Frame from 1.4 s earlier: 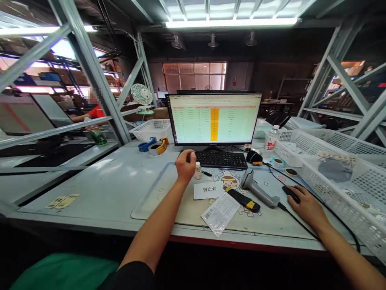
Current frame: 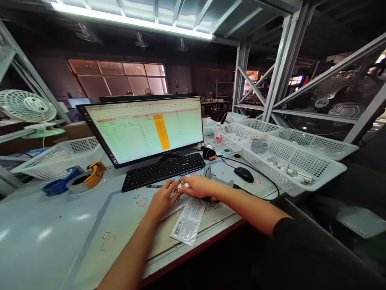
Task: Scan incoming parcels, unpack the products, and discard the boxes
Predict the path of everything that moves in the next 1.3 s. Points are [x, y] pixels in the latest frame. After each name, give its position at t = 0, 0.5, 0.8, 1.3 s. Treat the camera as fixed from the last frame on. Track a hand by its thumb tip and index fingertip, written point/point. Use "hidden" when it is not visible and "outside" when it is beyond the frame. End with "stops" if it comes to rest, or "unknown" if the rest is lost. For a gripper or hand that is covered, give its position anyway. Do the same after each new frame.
white packet with black characters: [177, 205] [177, 199] [174, 203] [162, 215]
clear plastic bag with printed label: [189, 220] [189, 220] [189, 220] [175, 222]
left hand: [180, 191]/[181, 183] [178, 204]/[171, 190] [177, 206]/[171, 196] [170, 204]/[174, 205]
right hand: [184, 176]/[184, 169] [270, 143]/[263, 149] [218, 176]/[216, 174] [187, 217]/[171, 201]

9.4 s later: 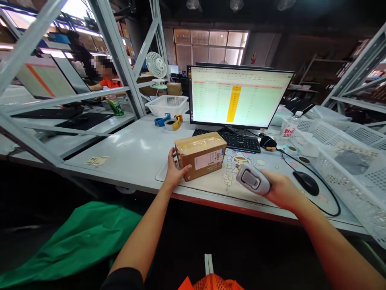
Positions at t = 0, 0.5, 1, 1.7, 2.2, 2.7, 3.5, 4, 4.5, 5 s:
gray barcode scanner: hidden [261, 160] [268, 166] [282, 177] stops
black and yellow utility knife: hidden [250, 175] [250, 175] [250, 175] [243, 172] [240, 181] [267, 179] [254, 170] [259, 190] [257, 183]
brown cardboard box: [201, 155] [201, 156] [199, 155] [200, 156] [204, 156] [194, 157] [197, 149] [205, 166] [207, 167] [207, 168]
left hand: [192, 166]/[174, 147] [194, 167]/[176, 149] [194, 167]/[178, 148] [193, 167]/[177, 149] [196, 170]/[179, 148] [190, 169]/[189, 143] [185, 168]/[158, 139] [193, 181]/[184, 155] [193, 181]/[185, 157] unknown

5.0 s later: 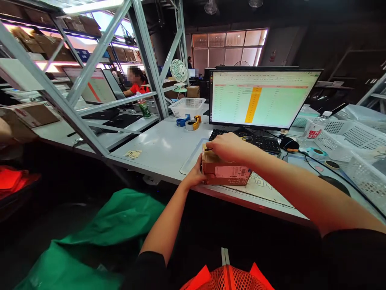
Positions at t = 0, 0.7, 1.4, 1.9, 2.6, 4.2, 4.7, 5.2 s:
gray barcode scanner: [306, 174] [306, 174] [306, 174] [306, 174] [306, 174] [306, 174] [306, 174] [288, 166]
pink and white product box: hidden hidden hidden [228, 153] [228, 153] hidden hidden [213, 151]
right hand: [215, 149]/[212, 151] [274, 171]/[272, 169] [232, 151]/[234, 146] [229, 137]/[231, 141] [228, 136]/[231, 142] unknown

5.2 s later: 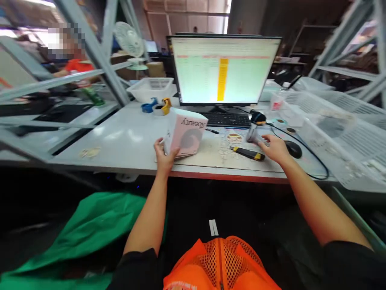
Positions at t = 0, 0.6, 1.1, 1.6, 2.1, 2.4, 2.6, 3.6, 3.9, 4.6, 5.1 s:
pink and white product box: [186, 135] [208, 142] [217, 160] [195, 140] [197, 140] [197, 140] [198, 140] hidden hidden hidden hidden
black computer mouse: [293, 149] [293, 149] [293, 149] [293, 149] [293, 149] [293, 149] [293, 149] [293, 149] [287, 147] [285, 148] [284, 147]
left hand: [177, 147]/[161, 139] [199, 155]/[188, 137] [198, 174]/[204, 166] [189, 148]/[176, 138] [192, 152]/[182, 143] [192, 151]/[182, 143] [191, 151]/[181, 141] [192, 147]/[190, 147] [191, 148]/[188, 148] [188, 150]/[188, 149] [189, 150]/[188, 148]

